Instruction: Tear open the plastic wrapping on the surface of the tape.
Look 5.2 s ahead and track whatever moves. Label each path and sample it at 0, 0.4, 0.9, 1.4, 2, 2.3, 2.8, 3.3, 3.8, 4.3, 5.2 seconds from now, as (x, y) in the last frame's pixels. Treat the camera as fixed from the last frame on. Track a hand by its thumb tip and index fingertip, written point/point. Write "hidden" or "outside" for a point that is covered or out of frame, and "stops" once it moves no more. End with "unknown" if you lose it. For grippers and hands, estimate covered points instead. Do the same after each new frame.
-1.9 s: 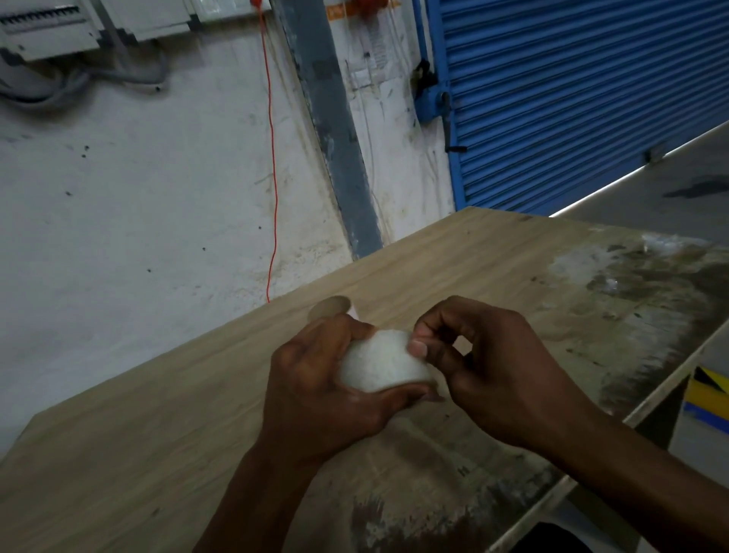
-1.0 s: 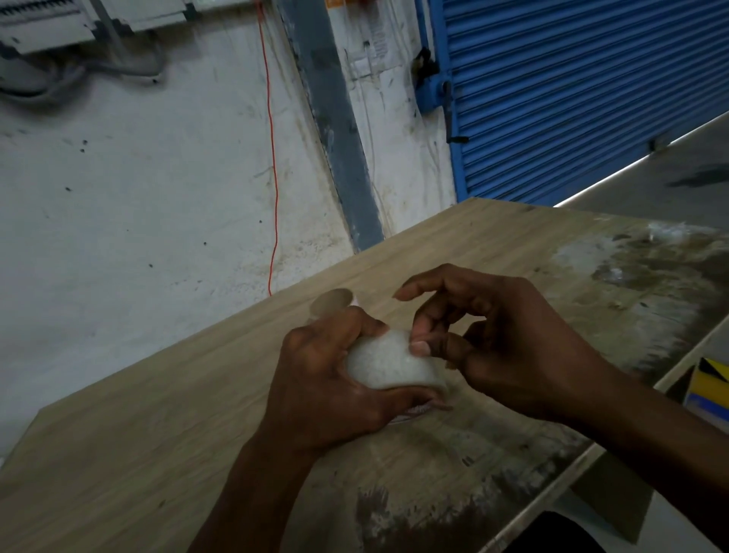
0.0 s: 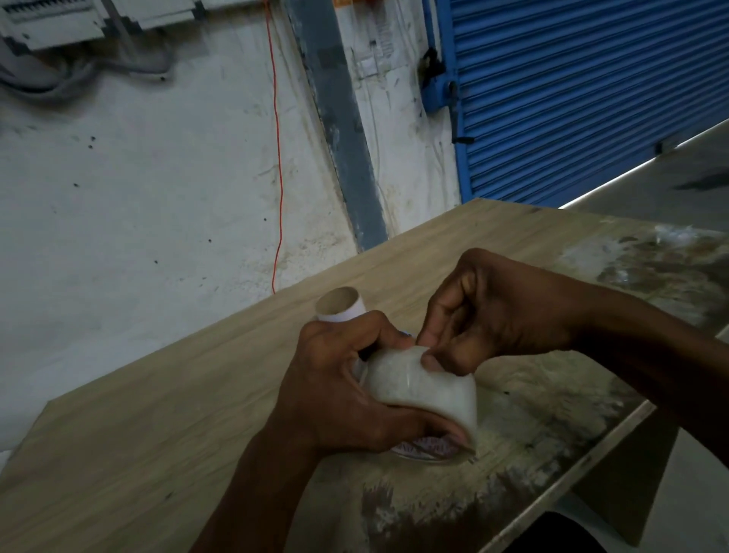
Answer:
clear packing tape roll: (421, 393) (429, 401) (428, 398) (382, 326) (439, 324) (450, 354) (446, 350) (435, 325) (429, 334) (437, 327) (429, 331)
left hand: (448, 412)/(408, 350) (445, 424)/(413, 352) (451, 423)/(411, 350) (450, 343)/(361, 277) (379, 340)/(370, 257) (416, 390)/(418, 311) (424, 383)/(417, 299) (414, 371)/(404, 297) (428, 381)/(426, 301) (431, 376)/(423, 295) (415, 377)/(404, 300)
right hand: (426, 366)/(421, 355) (432, 355)/(429, 356) (440, 357)/(432, 354) (441, 304)/(421, 365) (441, 258)/(436, 315) (439, 287)/(449, 332) (476, 335)/(425, 321) (467, 345)/(470, 291) (451, 358)/(460, 279) (467, 345)/(502, 231) (454, 349)/(468, 303)

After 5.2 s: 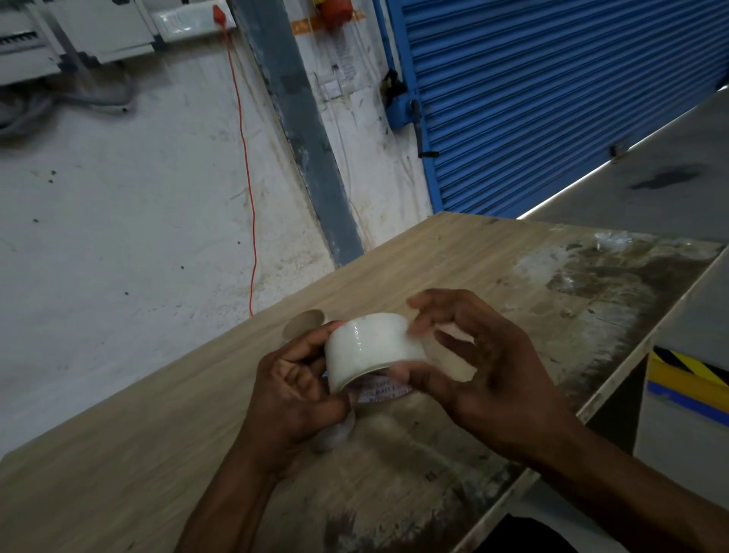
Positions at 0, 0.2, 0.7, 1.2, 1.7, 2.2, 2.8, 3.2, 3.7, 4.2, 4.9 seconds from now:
clear packing tape roll: (375, 356) (394, 355) (375, 335) (379, 389) (379, 380) (387, 394) (388, 399) (391, 394) (394, 399) (393, 398) (383, 397)
left hand: (366, 401)/(354, 325) (383, 410)/(368, 329) (414, 380)/(365, 324) (375, 412)/(375, 335) (394, 423)/(373, 340) (404, 441)/(390, 354) (408, 435)/(393, 365) (412, 433)/(396, 363) (408, 446)/(398, 367) (412, 442)/(402, 365) (407, 417)/(395, 365)
right hand: (394, 373)/(407, 327) (401, 398)/(396, 319) (397, 335)/(411, 309) (391, 350)/(377, 347) (398, 360)/(385, 302) (417, 390)/(380, 329) (418, 430)/(380, 324) (410, 388)/(383, 330) (411, 374)/(412, 373) (428, 377)/(412, 373) (405, 360)/(402, 358)

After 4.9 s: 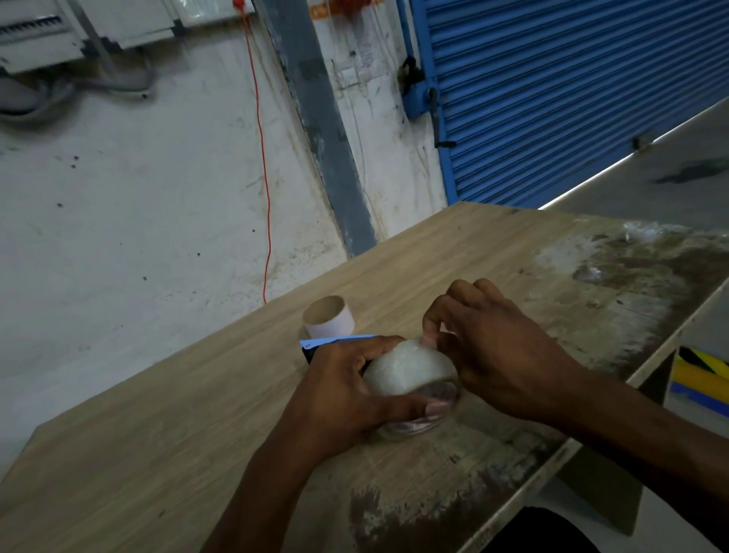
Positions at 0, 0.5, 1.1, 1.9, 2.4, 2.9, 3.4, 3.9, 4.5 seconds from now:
left hand: (437, 399)/(423, 348) (434, 413)/(420, 350) (444, 407)/(428, 358) (433, 413)/(420, 362) (427, 406)/(415, 362) (423, 398)/(412, 358) (434, 401)/(414, 358) (431, 421)/(412, 363) (432, 422)/(407, 346)
right hand: (433, 343)/(429, 342) (431, 347)/(429, 346) (436, 374)/(436, 342) (418, 351)/(419, 348) (436, 369)/(416, 349) (421, 355)/(415, 335) (414, 346)/(403, 332) (419, 356)/(409, 350) (408, 340)/(405, 342)

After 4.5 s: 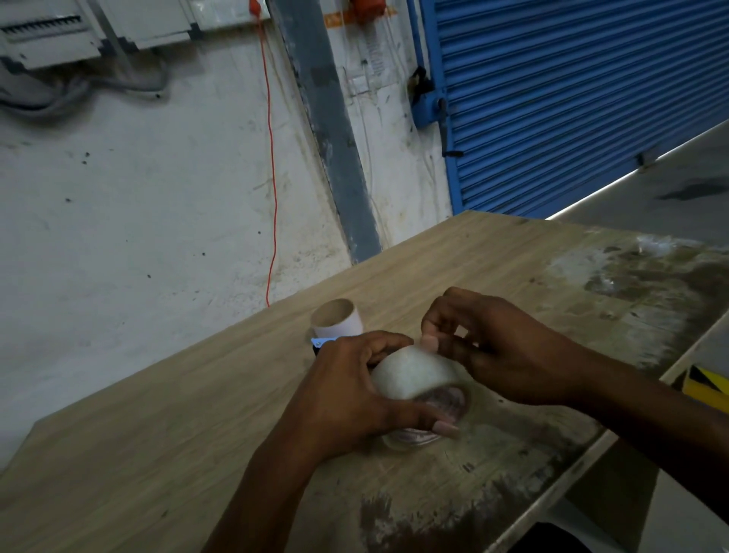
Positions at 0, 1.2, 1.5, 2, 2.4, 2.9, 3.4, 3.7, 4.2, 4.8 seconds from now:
clear packing tape roll: (418, 390) (437, 403) (438, 402) (432, 400) (434, 401) (452, 409) (452, 409) (449, 404) (441, 397) (441, 410)
left hand: (449, 428)/(422, 350) (469, 438)/(425, 302) (468, 443)/(429, 308) (472, 441)/(432, 321) (481, 445)/(423, 288) (478, 457)/(428, 284) (477, 450)/(423, 283) (479, 442)/(427, 288) (475, 428)/(405, 277) (472, 436)/(410, 284)
right hand: (424, 344)/(422, 345) (436, 348)/(430, 350) (438, 360)/(434, 357) (440, 376)/(434, 352) (446, 373)/(438, 350) (444, 370)/(436, 363) (454, 367)/(428, 350) (451, 366)/(434, 343) (439, 349)/(418, 326) (458, 381)/(403, 312)

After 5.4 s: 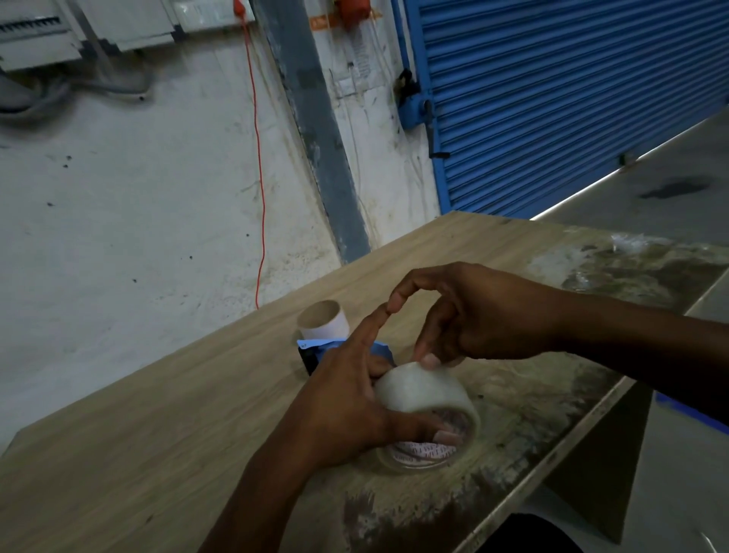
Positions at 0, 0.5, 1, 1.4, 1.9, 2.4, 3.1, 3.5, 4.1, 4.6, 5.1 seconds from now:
clear packing tape roll: (427, 407) (425, 409) (430, 408) (430, 409) (425, 408) (426, 411) (424, 408) (418, 399) (420, 403) (419, 383) (416, 391)
clear plastic wrapping: hidden hidden hidden hidden hidden hidden hidden hidden (413, 357) (393, 349) (385, 345)
left hand: (451, 435)/(393, 287) (451, 428)/(396, 298) (462, 425)/(415, 316) (455, 432)/(430, 367) (441, 430)/(424, 387) (448, 431)/(427, 386) (441, 424)/(427, 387) (441, 420)/(425, 375) (401, 354)/(400, 351) (383, 346)/(391, 355) (374, 332)/(381, 357)
right hand: (426, 363)/(392, 310) (431, 363)/(377, 259) (427, 381)/(408, 270) (441, 370)/(407, 318) (433, 345)/(413, 315) (433, 365)/(402, 321) (434, 362)/(429, 341) (430, 351)/(439, 335) (425, 348)/(424, 318) (396, 405)/(407, 302) (398, 402)/(396, 326)

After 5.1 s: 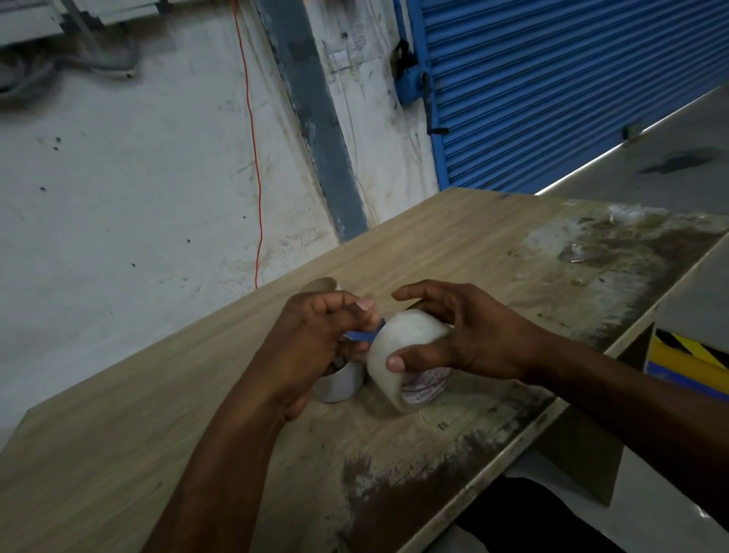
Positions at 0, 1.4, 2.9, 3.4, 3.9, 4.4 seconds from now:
clear packing tape roll: (410, 358) (439, 319) (469, 315) (482, 310) (491, 313) (498, 319)
clear plastic wrapping: (379, 315) (377, 302) (414, 336) (440, 336) (464, 335) (458, 344)
left hand: (368, 302)/(376, 327) (306, 268)/(312, 287) (299, 303)/(305, 320) (326, 257)/(354, 253) (479, 316)/(451, 293) (453, 318)/(461, 315)
right hand: (393, 368)/(391, 297) (416, 362)/(437, 307) (436, 326)/(431, 296) (451, 328)/(437, 293) (460, 328)/(445, 308) (466, 318)/(454, 311)

